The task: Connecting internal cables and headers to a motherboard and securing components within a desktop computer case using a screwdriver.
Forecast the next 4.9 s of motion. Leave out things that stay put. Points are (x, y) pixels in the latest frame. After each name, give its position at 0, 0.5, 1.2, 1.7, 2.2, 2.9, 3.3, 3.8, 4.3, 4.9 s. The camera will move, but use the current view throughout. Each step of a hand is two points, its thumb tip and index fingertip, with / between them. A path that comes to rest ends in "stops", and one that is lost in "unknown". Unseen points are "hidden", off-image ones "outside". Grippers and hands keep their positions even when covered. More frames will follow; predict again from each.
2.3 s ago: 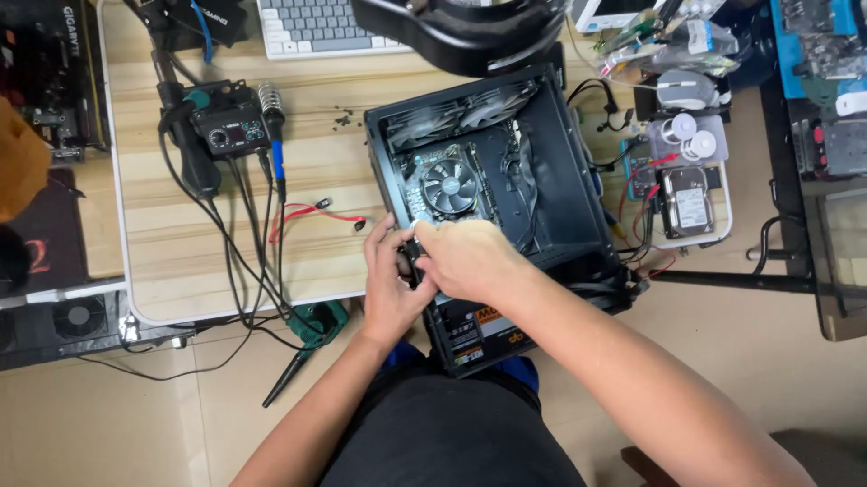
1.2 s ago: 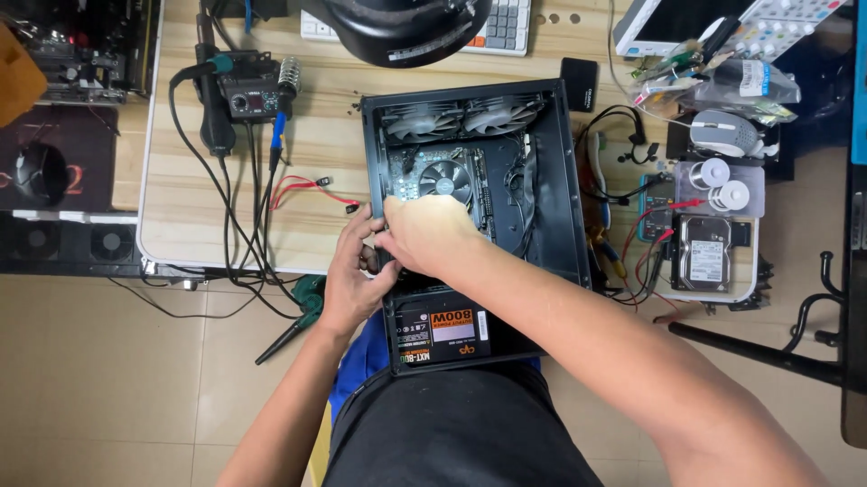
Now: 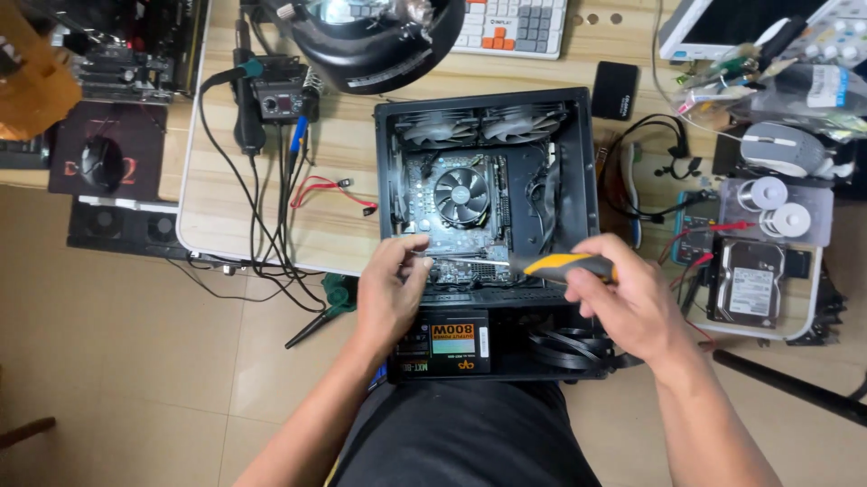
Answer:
yellow and black screwdriver: (549, 265) (571, 284) (657, 240) (636, 228) hidden hidden hidden hidden hidden hidden
left hand: (429, 261)/(428, 240) (452, 278)/(458, 259) (378, 254)/(388, 254) (397, 261)/(402, 258) (395, 260)/(401, 257) (396, 253)/(401, 250) (396, 252)/(401, 250) (395, 253)/(401, 251) (434, 282)/(433, 276) (435, 275)/(434, 272)
right hand: (571, 274)/(570, 262) (633, 289)/(600, 282) (677, 264)/(676, 252) (644, 250)/(656, 238) (466, 237)/(455, 163) (473, 222)/(471, 161) (464, 222)/(463, 162) (463, 221)/(460, 163) (468, 214)/(457, 159) (464, 226)/(459, 164)

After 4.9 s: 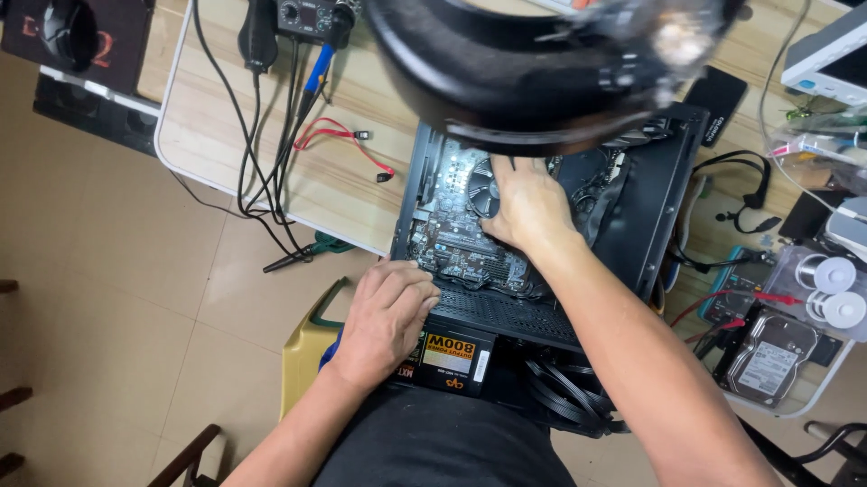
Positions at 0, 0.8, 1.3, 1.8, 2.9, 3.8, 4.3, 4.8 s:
left hand: (440, 295)/(439, 290) (436, 293)/(435, 288) (436, 293)/(435, 288) (435, 292)/(434, 287) (439, 325)/(433, 320) (440, 324)/(434, 319) (442, 326)/(437, 320) (469, 319)/(465, 318)
right hand: (482, 227)/(495, 154) (483, 226)/(500, 153) (481, 223)/(497, 151) (480, 224)/(497, 151) (460, 259)/(428, 243) (464, 259)/(433, 230) (491, 261)/(478, 236) (661, 331)/(689, 310)

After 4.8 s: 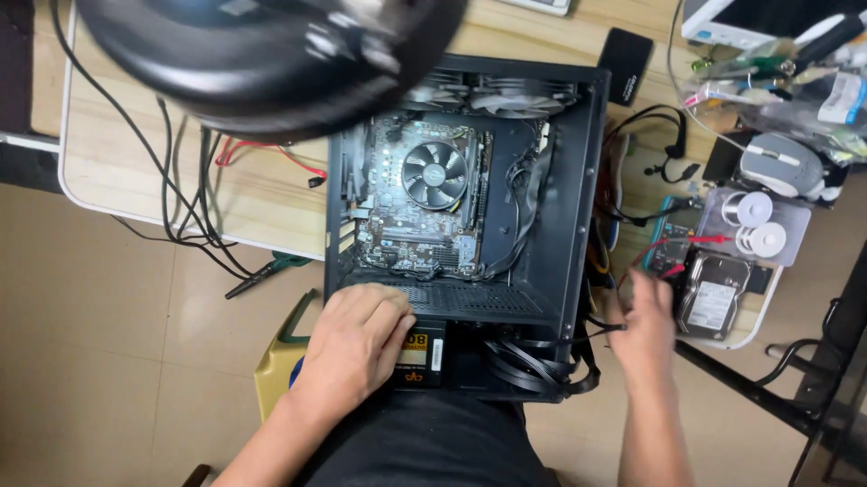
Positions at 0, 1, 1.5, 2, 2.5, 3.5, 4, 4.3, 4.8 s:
left hand: (408, 315)/(405, 314) (434, 286)/(431, 291) (438, 212)/(431, 218) (440, 216)/(433, 220) (442, 190)/(440, 190) (433, 199)/(434, 204) stops
right hand: (607, 292)/(630, 268) (578, 273)/(615, 246) (543, 241)/(549, 216) (458, 197)/(490, 174) (468, 193)/(488, 175) (471, 189)/(477, 190) (473, 190)/(478, 192) (469, 187)/(487, 169) (467, 191)/(482, 171)

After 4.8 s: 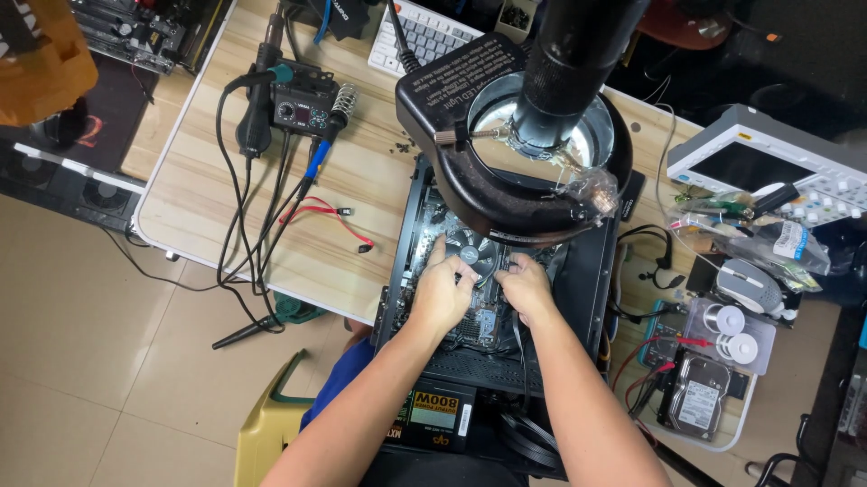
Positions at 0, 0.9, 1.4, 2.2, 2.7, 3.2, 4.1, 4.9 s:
yellow and black screwdriver: hidden hidden (622, 412) (579, 413) (571, 404) (581, 373) (535, 220) (529, 219)
small screw: hidden hidden hidden (483, 357) (473, 377) (472, 359) hidden hidden
left hand: (473, 277)/(472, 282) (494, 328)/(491, 329) (504, 347)/(507, 344) (481, 354)/(487, 357) (469, 377)/(474, 373) (467, 382)/(470, 344) (477, 371)/(453, 376) (477, 371)/(453, 380)
right hand: (494, 274)/(506, 260) (610, 346)/(607, 328) (625, 445)/(637, 408) (588, 438)/(590, 407) (596, 423)/(576, 394) (637, 401)/(631, 365) (544, 235)/(549, 205) (534, 231)/(539, 202)

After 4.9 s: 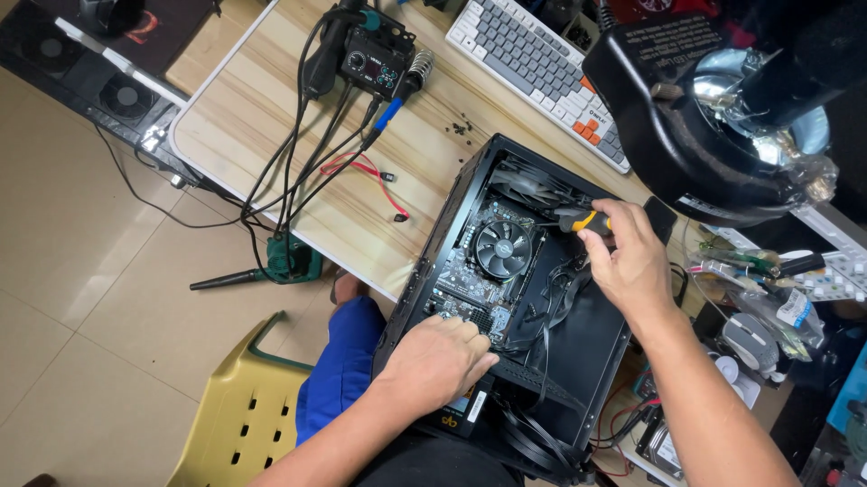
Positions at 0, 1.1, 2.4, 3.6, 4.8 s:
left hand: (498, 358)/(468, 362) (496, 357)/(469, 361) (495, 358)/(468, 361) (453, 260)/(444, 223) (456, 281)/(445, 223)

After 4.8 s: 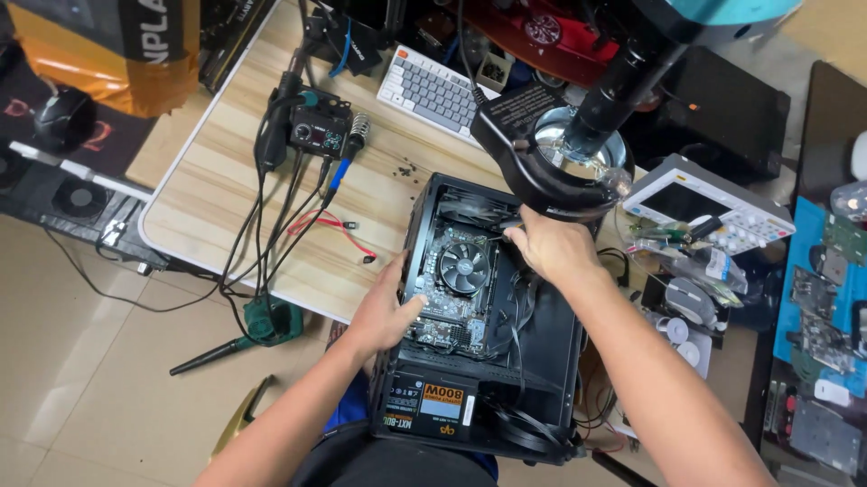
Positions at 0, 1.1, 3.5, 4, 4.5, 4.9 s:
yellow and black screwdriver: (509, 233) (505, 230) hidden hidden (485, 429) (498, 374)
small screw: hidden hidden hidden hidden (414, 170) (367, 261)
left hand: (426, 296)/(407, 249) (423, 299)/(405, 253) (400, 153)/(401, 155) (410, 165)/(409, 167) (407, 157)/(411, 155) (363, 268)/(362, 259)

